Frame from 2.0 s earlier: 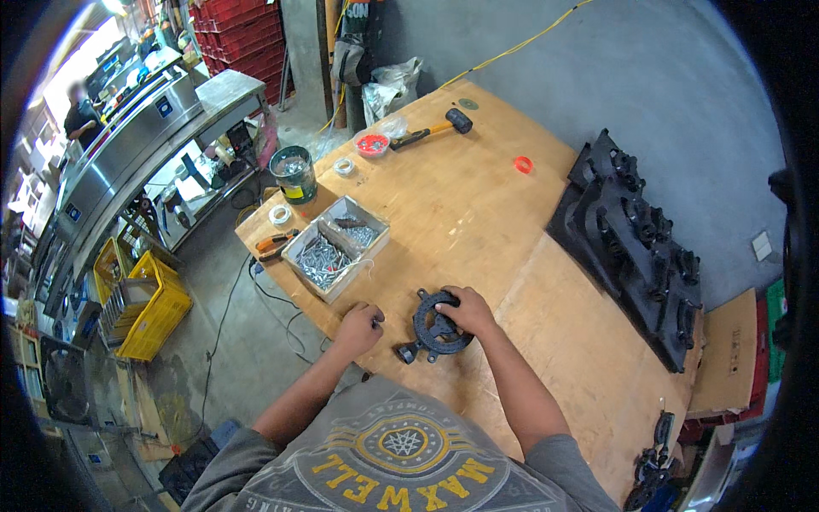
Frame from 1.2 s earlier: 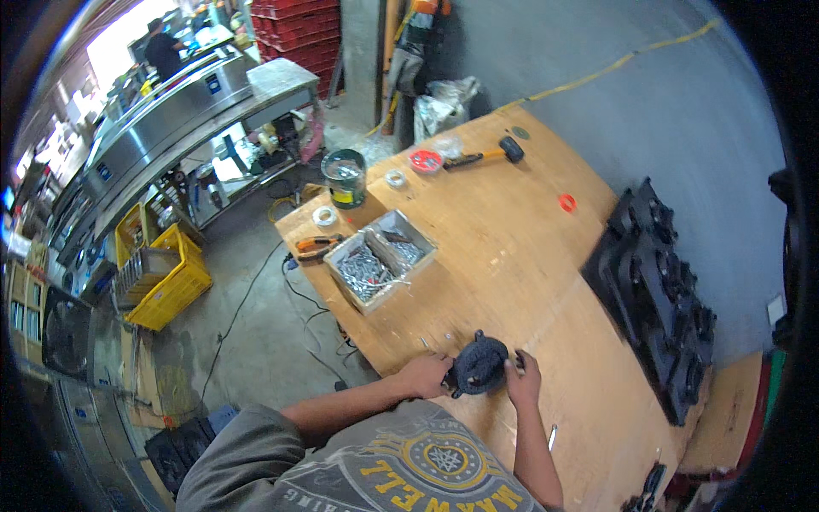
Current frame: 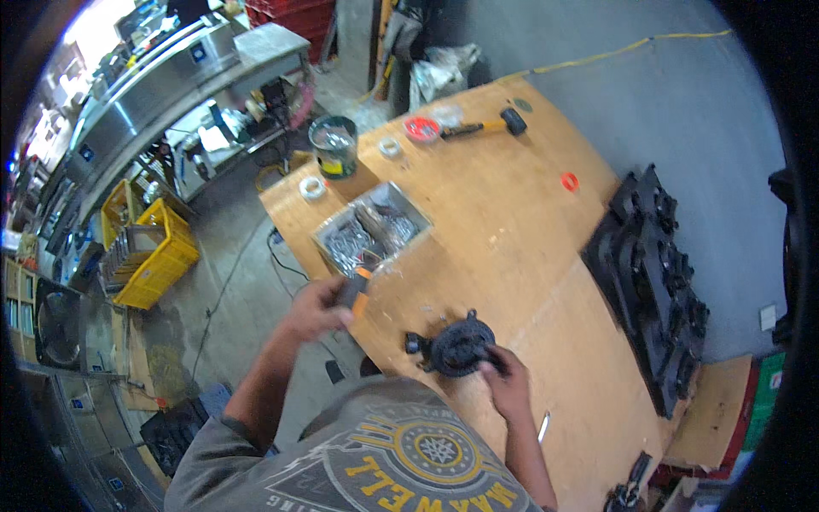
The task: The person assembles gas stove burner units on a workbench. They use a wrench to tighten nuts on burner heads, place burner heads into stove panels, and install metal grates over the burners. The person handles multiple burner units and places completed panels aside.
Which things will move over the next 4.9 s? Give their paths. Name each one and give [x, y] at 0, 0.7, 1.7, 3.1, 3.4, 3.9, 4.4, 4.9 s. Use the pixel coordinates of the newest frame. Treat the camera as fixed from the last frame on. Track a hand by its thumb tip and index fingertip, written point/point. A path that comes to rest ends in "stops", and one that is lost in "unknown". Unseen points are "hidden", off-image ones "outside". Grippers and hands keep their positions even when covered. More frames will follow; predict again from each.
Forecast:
round black cast-iron burner head: [461, 347] [464, 348] [492, 353] [488, 362] [486, 361] stops
orange and black long-nose pliers: [356, 289] [501, 371] [522, 373] [534, 391] [507, 407] [520, 404] [513, 396] [515, 396]
left hand: [354, 316]/[361, 293] [425, 362]/[418, 329] [477, 372]/[494, 337] [485, 399]/[495, 377] [487, 408]/[493, 384] [487, 422]/[497, 384] [487, 423]/[499, 386] [497, 417]/[506, 380]
right hand: [483, 367]/[490, 345] [486, 403]/[507, 378] [512, 403]/[537, 370] [508, 420]/[528, 394] [491, 441]/[516, 409] [513, 435]/[538, 404] [505, 430]/[537, 394] [506, 430]/[534, 389]

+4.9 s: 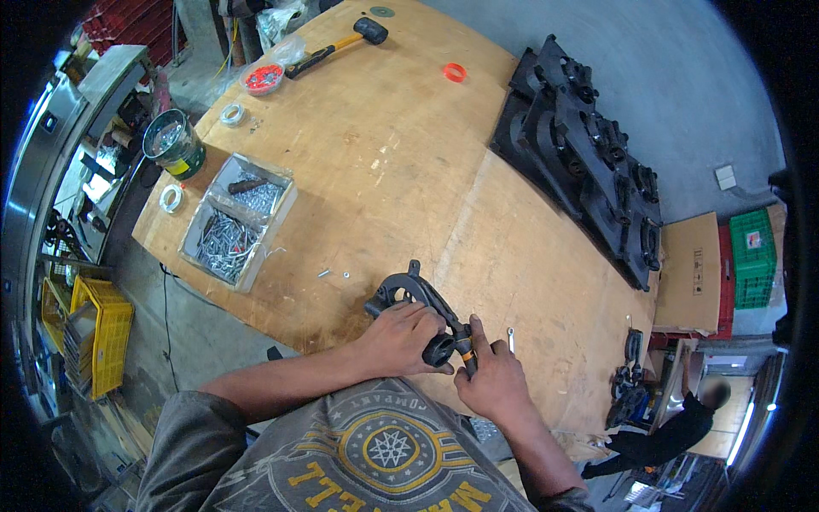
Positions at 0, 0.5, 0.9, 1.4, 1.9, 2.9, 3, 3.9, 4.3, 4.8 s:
round black cast-iron burner head: [408, 301] [407, 307] [378, 316] [362, 300] [349, 292] [363, 279] stops
orange and black long-nose pliers: [461, 335] [468, 339] [550, 310] [462, 331] [457, 305] hidden hidden hidden hidden hidden
left hand: [446, 370]/[438, 328] [436, 368]/[437, 337] [387, 331]/[370, 293] [340, 276]/[328, 249] [335, 283]/[297, 248] [265, 440]/[254, 436] [267, 453]/[257, 451] [233, 470]/[237, 472] [219, 455]/[223, 456] [213, 477]/[218, 477]
right hand: [463, 376]/[479, 321] [479, 370]/[478, 319] [541, 345]/[547, 311] [459, 363]/[461, 339] [453, 328]/[464, 307] [429, 287]/[436, 261] [419, 291]/[427, 265] [260, 433]/[258, 421] [237, 421]/[237, 410] [225, 419]/[225, 408]

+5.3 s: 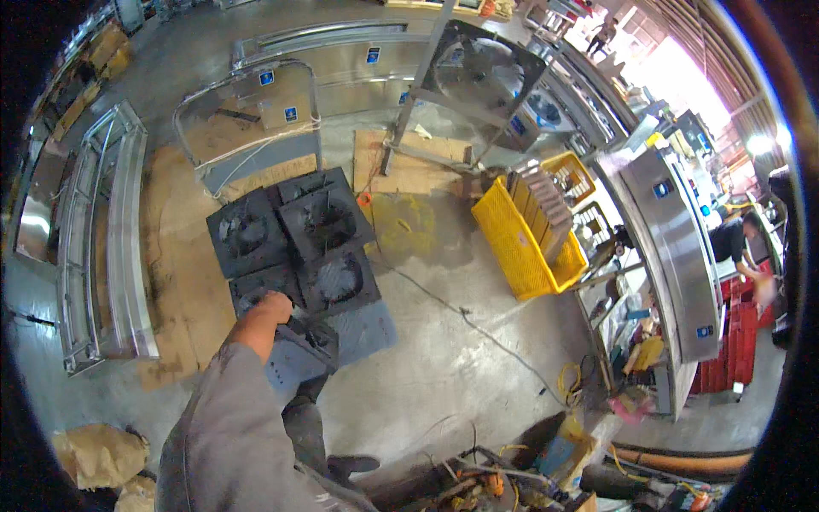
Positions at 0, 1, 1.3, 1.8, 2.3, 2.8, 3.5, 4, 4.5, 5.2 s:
square black stove panel with grate prongs: [302, 335] outside outside outside outside outside hidden outside outside outside
left hand: [280, 317]/[278, 310] outside outside outside outside outside unknown
right hand: [434, 500]/[439, 495] outside outside outside outside unknown

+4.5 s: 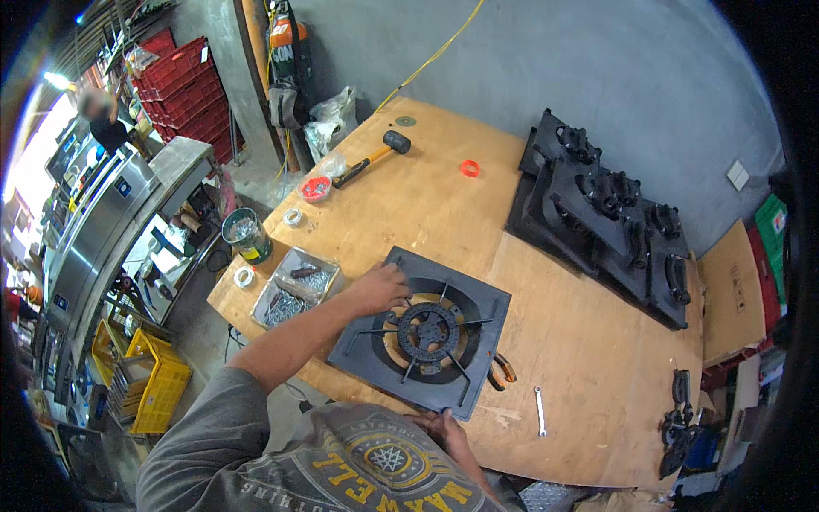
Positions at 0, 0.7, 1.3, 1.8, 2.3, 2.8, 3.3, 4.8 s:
orange and black long-nose pliers: [499, 366] [499, 366] [502, 367] [531, 355] [532, 355] [530, 350] [529, 353] [531, 358]
square black stove panel with grate prongs: [424, 333] [433, 330] [432, 328] [440, 331] [443, 332] [443, 332] [443, 332] [437, 328]
left hand: [401, 306]/[407, 293] [399, 303]/[404, 302] [391, 306]/[395, 304] [417, 313]/[408, 308] [318, 282]/[315, 278] [291, 322]/[288, 318] [286, 311]/[281, 306] [406, 323]/[396, 315]
right hand: [446, 406]/[411, 415] [451, 414]/[439, 423] [494, 383]/[510, 358] [523, 381]/[544, 367] [528, 381]/[541, 370] [526, 367]/[534, 354] [520, 380]/[527, 370] [414, 321]/[416, 315]

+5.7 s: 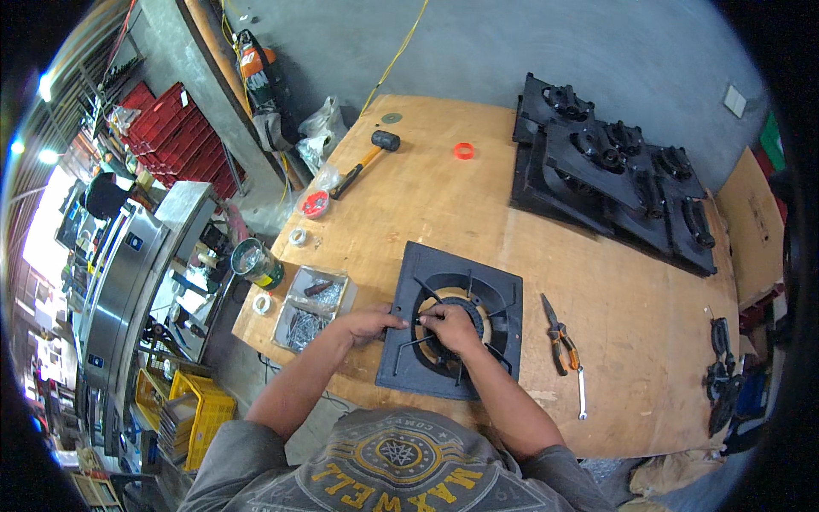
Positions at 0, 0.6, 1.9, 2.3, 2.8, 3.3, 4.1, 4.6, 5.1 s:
left hand: [406, 323]/[412, 322] [412, 316]/[416, 319] [404, 323]/[416, 309] [337, 297]/[333, 292] [338, 301]/[337, 292] [338, 302]/[336, 294] [335, 302]/[335, 296] [329, 301]/[326, 291] [331, 299]/[327, 293]
right hand: [421, 320]/[424, 315] [424, 317]/[426, 313] [396, 349]/[399, 334] [491, 358]/[497, 354] [491, 374]/[497, 368] [488, 368]/[492, 360] [499, 366]/[504, 362] [477, 371]/[483, 365] [476, 372]/[480, 367]

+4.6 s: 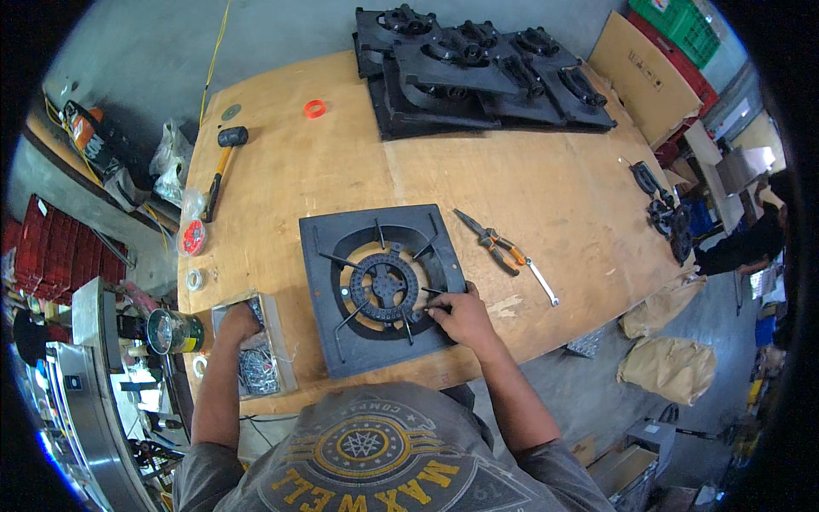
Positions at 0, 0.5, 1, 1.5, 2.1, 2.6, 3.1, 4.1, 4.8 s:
left hand: [257, 324]/[249, 316] [256, 322]/[250, 318] [331, 326]/[328, 318] [325, 317]/[330, 311] [330, 323]/[334, 306] [329, 321]/[339, 316] [330, 320]/[339, 314] [344, 318]/[350, 315] [265, 367]/[262, 366]
right hand: [432, 313]/[434, 305] [432, 315]/[432, 308] [443, 309]/[442, 302] [430, 317]/[427, 311] [421, 310]/[419, 306] [422, 311]/[424, 307] [422, 316]/[418, 310] [427, 311]/[423, 304] [476, 275]/[474, 260]

